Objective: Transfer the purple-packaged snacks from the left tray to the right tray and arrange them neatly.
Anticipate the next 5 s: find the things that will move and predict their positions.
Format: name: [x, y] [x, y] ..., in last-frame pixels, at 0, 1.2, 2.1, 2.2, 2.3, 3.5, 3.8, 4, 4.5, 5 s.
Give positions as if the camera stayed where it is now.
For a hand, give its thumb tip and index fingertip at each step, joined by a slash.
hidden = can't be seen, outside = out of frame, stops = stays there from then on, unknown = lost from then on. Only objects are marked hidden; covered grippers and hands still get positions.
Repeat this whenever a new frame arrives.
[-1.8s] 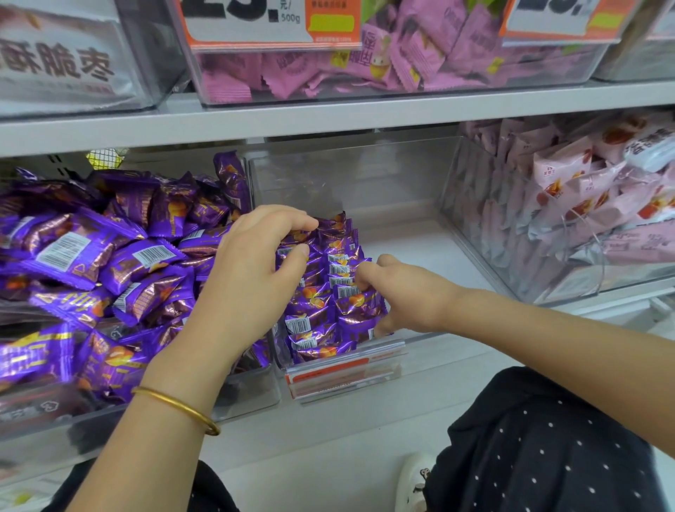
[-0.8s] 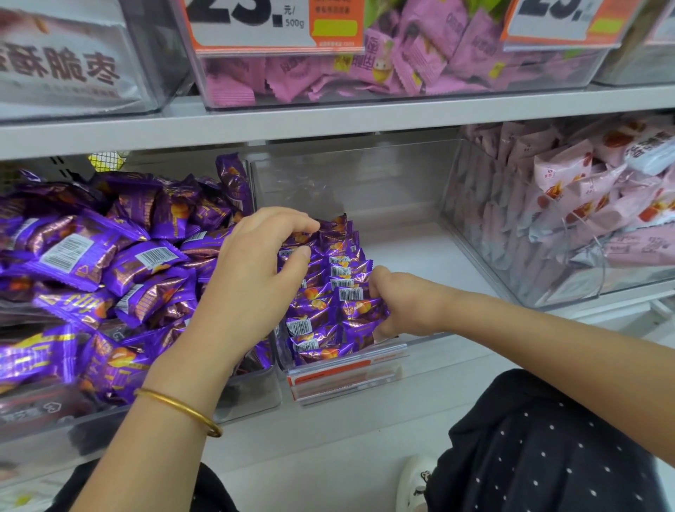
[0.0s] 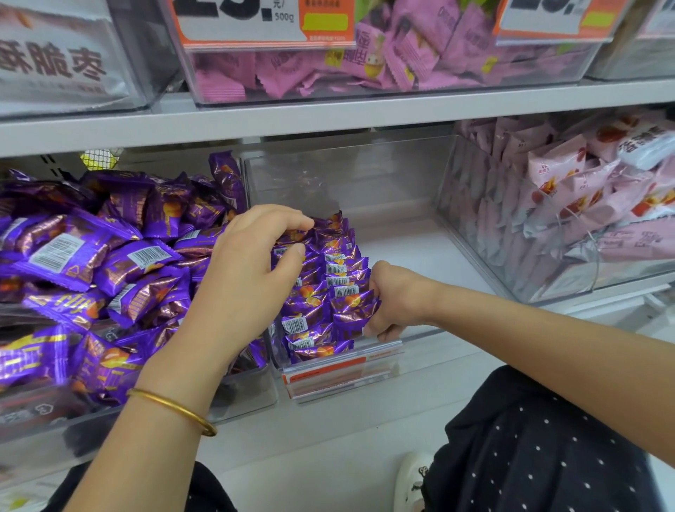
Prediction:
purple snack packet: [354, 303] hidden [351, 297] [351, 297] [351, 297] [351, 297] [375, 291] [376, 289] [375, 319] [381, 318]
pair of purple snack packets: hidden [152, 286] [161, 224] [183, 221] [228, 211] [402, 308] [412, 297] [408, 302] [410, 318] [409, 328]
left hand: [293, 242]/[312, 219] outside [91, 229]/[104, 215] [119, 224]/[152, 223] [170, 217]/[199, 237] [320, 243]/[337, 230] [361, 298]/[372, 282] [376, 318]/[378, 307] [376, 314]/[377, 305] [379, 308]/[385, 299]
right hand: [360, 330]/[363, 292] [151, 315]/[124, 242] [171, 264]/[139, 207] [194, 266]/[163, 204] [244, 254]/[219, 193] [410, 336]/[393, 299] [423, 325]/[406, 288] [420, 327]/[406, 291] [416, 339]/[397, 305] [410, 343]/[408, 314]

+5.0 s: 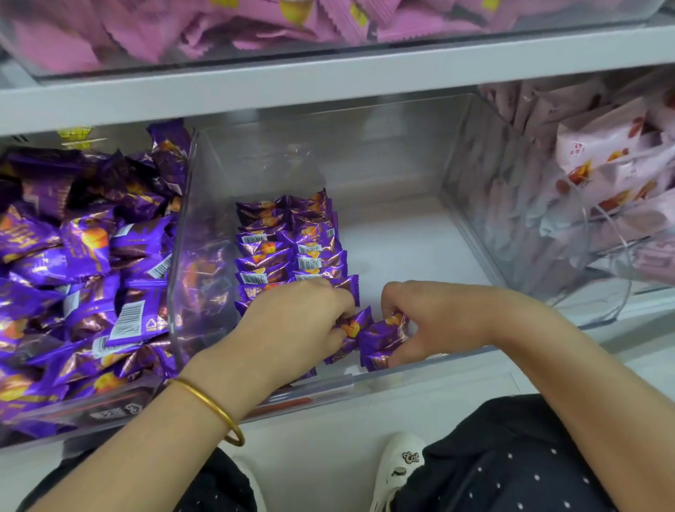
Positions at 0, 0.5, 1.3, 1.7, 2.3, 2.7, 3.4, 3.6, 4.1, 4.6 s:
purple snack packet: [351, 327] [354, 324] [326, 319] [331, 318] [328, 305] [331, 304] [330, 312] [331, 311] [325, 313] [325, 313]
pair of purple snack packets: [383, 340] [365, 353] [346, 344] [341, 344] stops
left hand: [347, 318]/[357, 305] [347, 323]/[360, 304] [332, 342]/[336, 302] [312, 318]/[339, 302] [297, 307]/[304, 277] [297, 301]/[313, 276] [297, 307]/[318, 276] [298, 298]/[314, 272] [235, 269]/[270, 242] outside
right hand: [378, 363]/[384, 323] [378, 329]/[383, 334] [361, 338]/[358, 335] [354, 314]/[355, 328] [351, 306]/[359, 313] [356, 316]/[361, 297] [357, 296]/[350, 287] [361, 313]/[349, 296] [331, 266]/[307, 259] [35, 247]/[88, 202]

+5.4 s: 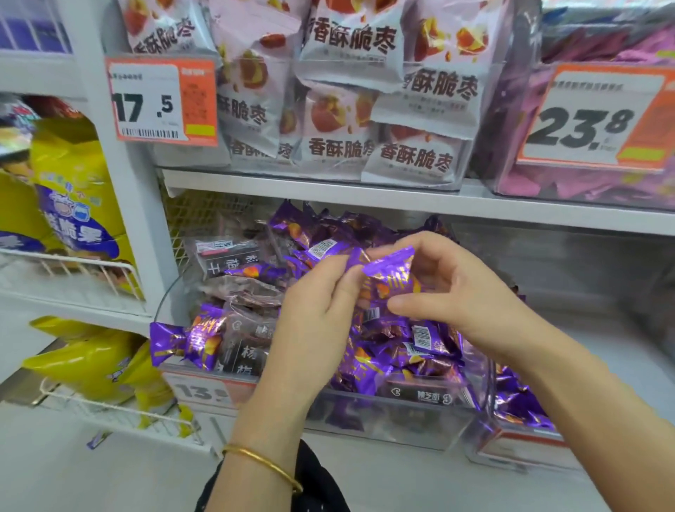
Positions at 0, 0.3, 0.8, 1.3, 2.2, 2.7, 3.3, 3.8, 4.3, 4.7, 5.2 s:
small bunch of purple snack packets: [387, 274] [434, 272] [576, 282] [638, 310] [556, 299] [559, 304] [551, 304] [549, 310] stops
left hand: [359, 261]/[369, 291] [348, 259]/[335, 236] [446, 260]/[442, 242] [532, 272]/[536, 260] [534, 281]/[540, 269] stops
right hand: [387, 309]/[380, 260] [437, 316]/[435, 266] [606, 309]/[526, 267] [621, 326]/[624, 300] [549, 307]/[556, 289] [558, 321]/[562, 301] [553, 318]/[555, 298] [554, 319]/[556, 299] [556, 332]/[564, 311] [547, 333]/[571, 302] [546, 328]/[558, 308]

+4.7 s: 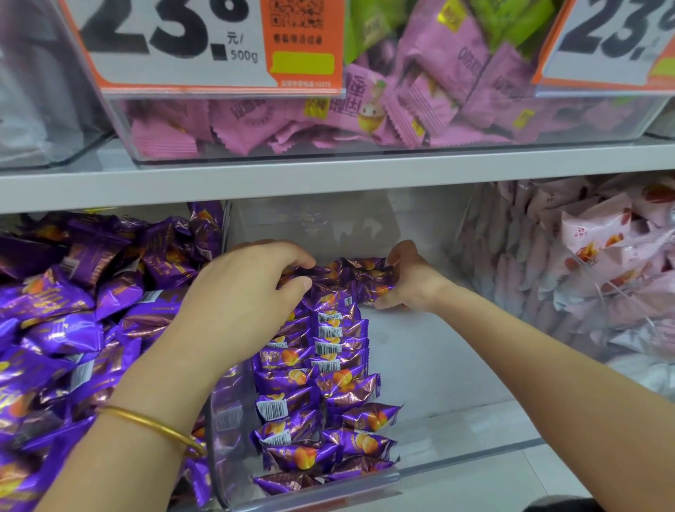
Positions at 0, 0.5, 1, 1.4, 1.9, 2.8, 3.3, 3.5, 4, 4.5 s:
left hand: [309, 269]/[320, 252] [309, 267]/[320, 250] [307, 268]/[318, 251] [309, 268]/[318, 250] [308, 268]/[318, 251] outside outside outside outside outside
right hand: [371, 303]/[391, 263] [370, 298]/[382, 271] [372, 285]/[379, 274] [371, 287]/[380, 282] [379, 286]/[398, 269] outside outside outside outside outside

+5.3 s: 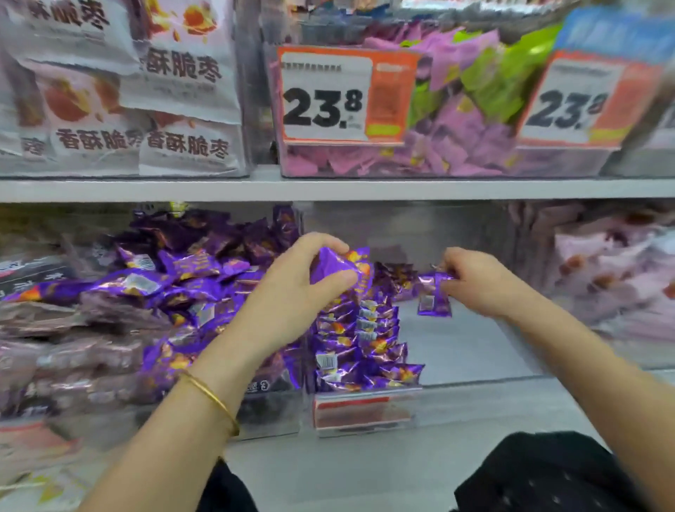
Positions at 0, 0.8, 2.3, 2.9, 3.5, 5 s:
handful of purple snack packets: [342, 270] [384, 261] [380, 258] stops
purple snack packet: [435, 293] [415, 293] [421, 295] [426, 297] [420, 307] [408, 300]
left hand: [355, 271]/[351, 248] [388, 256]/[383, 241] [383, 251]/[378, 238] stops
right hand: [446, 280]/[447, 277] [410, 302]/[415, 275] [421, 302]/[441, 280] [423, 313]/[432, 297] [417, 320]/[431, 307] [405, 309]/[420, 280]

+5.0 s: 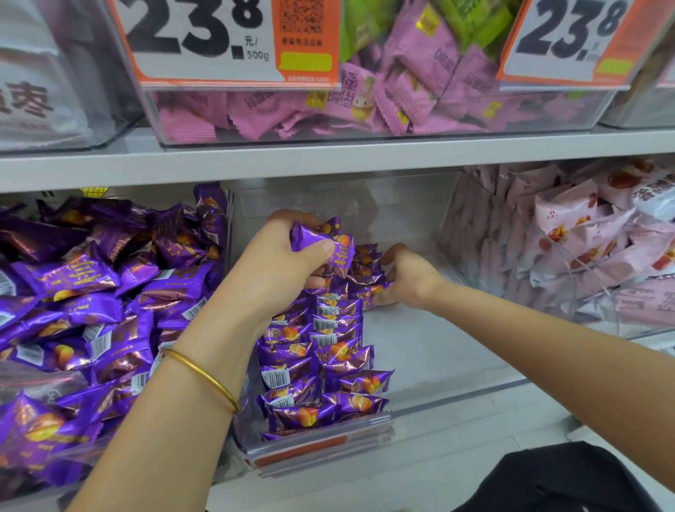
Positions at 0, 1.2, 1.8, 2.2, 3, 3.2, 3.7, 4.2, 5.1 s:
handful of purple snack packets: [323, 247] [401, 307] [382, 305] [381, 309] [382, 315] [380, 317] hidden hidden hidden
few purple snack packets: hidden hidden hidden hidden hidden hidden [145, 294] [147, 290] [94, 306]
left hand: [327, 239]/[320, 221] [377, 301]/[370, 267] [341, 298]/[355, 278] [338, 301]/[355, 274] [335, 303]/[349, 276] [357, 290]/[372, 263] [7, 337]/[19, 299] [75, 319]/[76, 270] [104, 299]/[114, 291]
right hand: [368, 300]/[383, 263] [400, 333]/[393, 294] [380, 332]/[388, 288] [377, 337]/[386, 293] [377, 336]/[390, 313] [384, 304]/[392, 274] [146, 291]/[134, 241] [160, 318]/[125, 262] [88, 303]/[129, 252]

